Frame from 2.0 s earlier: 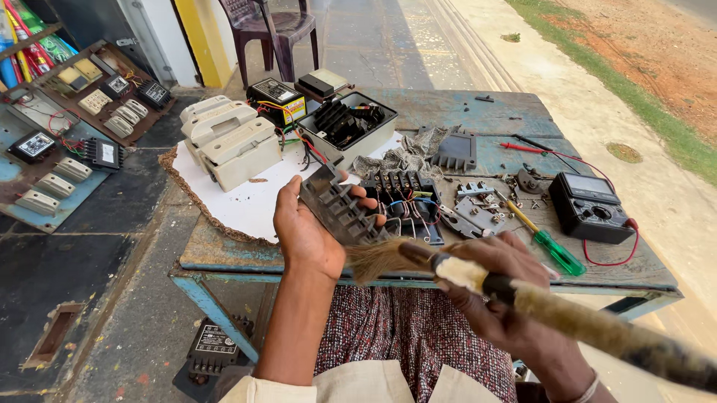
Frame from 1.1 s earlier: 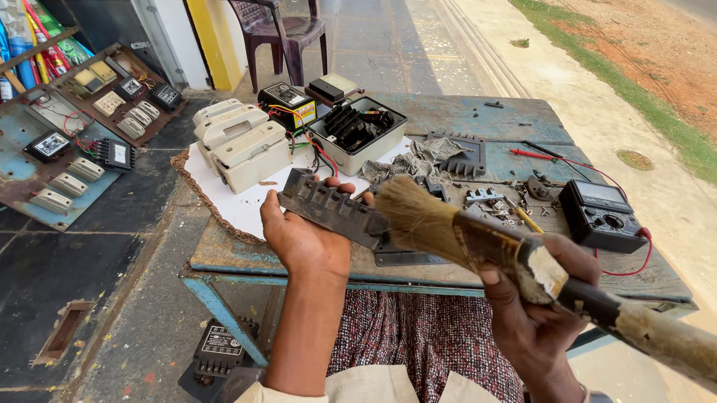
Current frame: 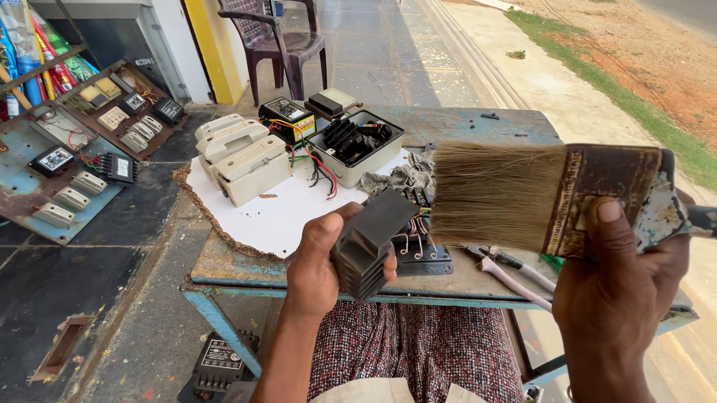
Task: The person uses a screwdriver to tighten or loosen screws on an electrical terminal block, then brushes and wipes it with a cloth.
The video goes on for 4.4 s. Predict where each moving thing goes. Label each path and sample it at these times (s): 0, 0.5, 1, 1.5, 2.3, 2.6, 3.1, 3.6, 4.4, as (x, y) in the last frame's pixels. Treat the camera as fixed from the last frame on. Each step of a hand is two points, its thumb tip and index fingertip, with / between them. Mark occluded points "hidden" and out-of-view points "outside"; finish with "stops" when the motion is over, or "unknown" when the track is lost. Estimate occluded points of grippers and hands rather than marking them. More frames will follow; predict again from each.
dark grey ribbed terminal block cover: (369, 243) (364, 230) (360, 219) (360, 214) (348, 216) (360, 222) (361, 208) (362, 193) (367, 232)
wide paintbrush: (594, 201) (498, 225) (554, 210) (473, 199) (472, 192) stops
grey cloth rag: (401, 177) (401, 177) (401, 177) (401, 177) (434, 109) (464, 96) (318, 195) (365, 237) (433, 253)
left hand: (330, 214)/(377, 218) (362, 229)/(376, 237) (308, 166)/(366, 187) (316, 168)/(365, 183) (297, 186)/(345, 187) (308, 190)/(352, 187) (328, 212)/(349, 188) (354, 212)/(379, 210) (337, 201)/(379, 209)
right hand: (589, 225)/(603, 212) (513, 212)/(544, 188) (547, 194)/(553, 203) (465, 182)/(482, 180) (490, 95)/(494, 106) (526, 80)/(526, 72) (354, 207)/(354, 181) (395, 261)/(384, 223) (462, 236)/(457, 207)

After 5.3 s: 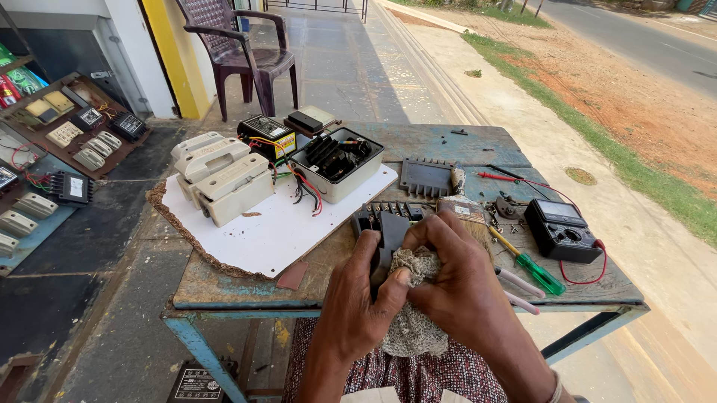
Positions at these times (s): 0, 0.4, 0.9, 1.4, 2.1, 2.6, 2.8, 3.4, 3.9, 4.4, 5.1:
grey cloth rag: (413, 302) (418, 305) (420, 288) (420, 290) (414, 305) (410, 298) (418, 315) (405, 317) (407, 303) (406, 313) (399, 330)
green and yellow screwdriver: (519, 256) (519, 256) (519, 256) (547, 244) (493, 288) (496, 285) (488, 291) (505, 295) (465, 308) (442, 303) (447, 304)
left hand: (407, 270)/(397, 259) (412, 261)/(398, 251) (389, 265)/(398, 256) (385, 258)/(392, 235) (406, 266)/(404, 255) (400, 249)/(386, 226) (428, 275)/(407, 239) (388, 259)/(394, 253) (390, 269)/(392, 257) (389, 261)/(384, 263) (392, 261)/(393, 262)
right hand: (404, 282)/(413, 248) (415, 274)/(420, 239) (525, 233)/(530, 223) (539, 255)/(549, 251) (505, 311)/(489, 279) (502, 304)/(493, 276) (490, 308)/(481, 274) (521, 319)/(508, 281) (494, 338)/(473, 304) (483, 352)/(460, 307) (477, 343)/(458, 300)

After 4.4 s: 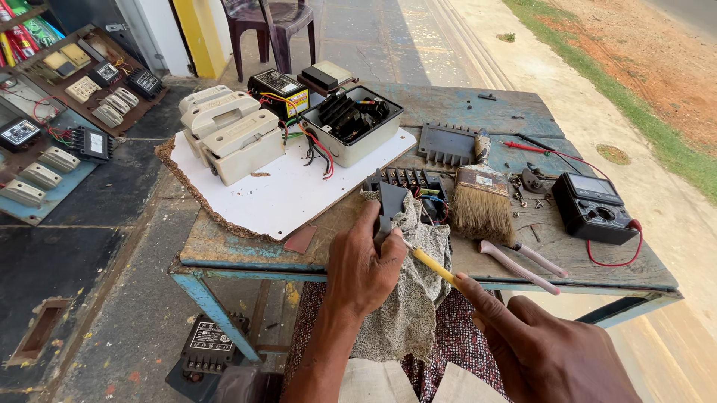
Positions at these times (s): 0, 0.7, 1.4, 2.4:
grey cloth rag: (409, 285) (401, 302) (420, 294) (407, 293)
green and yellow screwdriver: (448, 276) (454, 278) (453, 279) (497, 198)
left hand: (394, 230)/(388, 232) (397, 230)/(398, 231) (420, 243)/(425, 236) (393, 251)/(382, 207)
right hand: (488, 329)/(467, 281) (483, 320)/(465, 275) (474, 319)/(466, 279) (453, 240)/(452, 222)

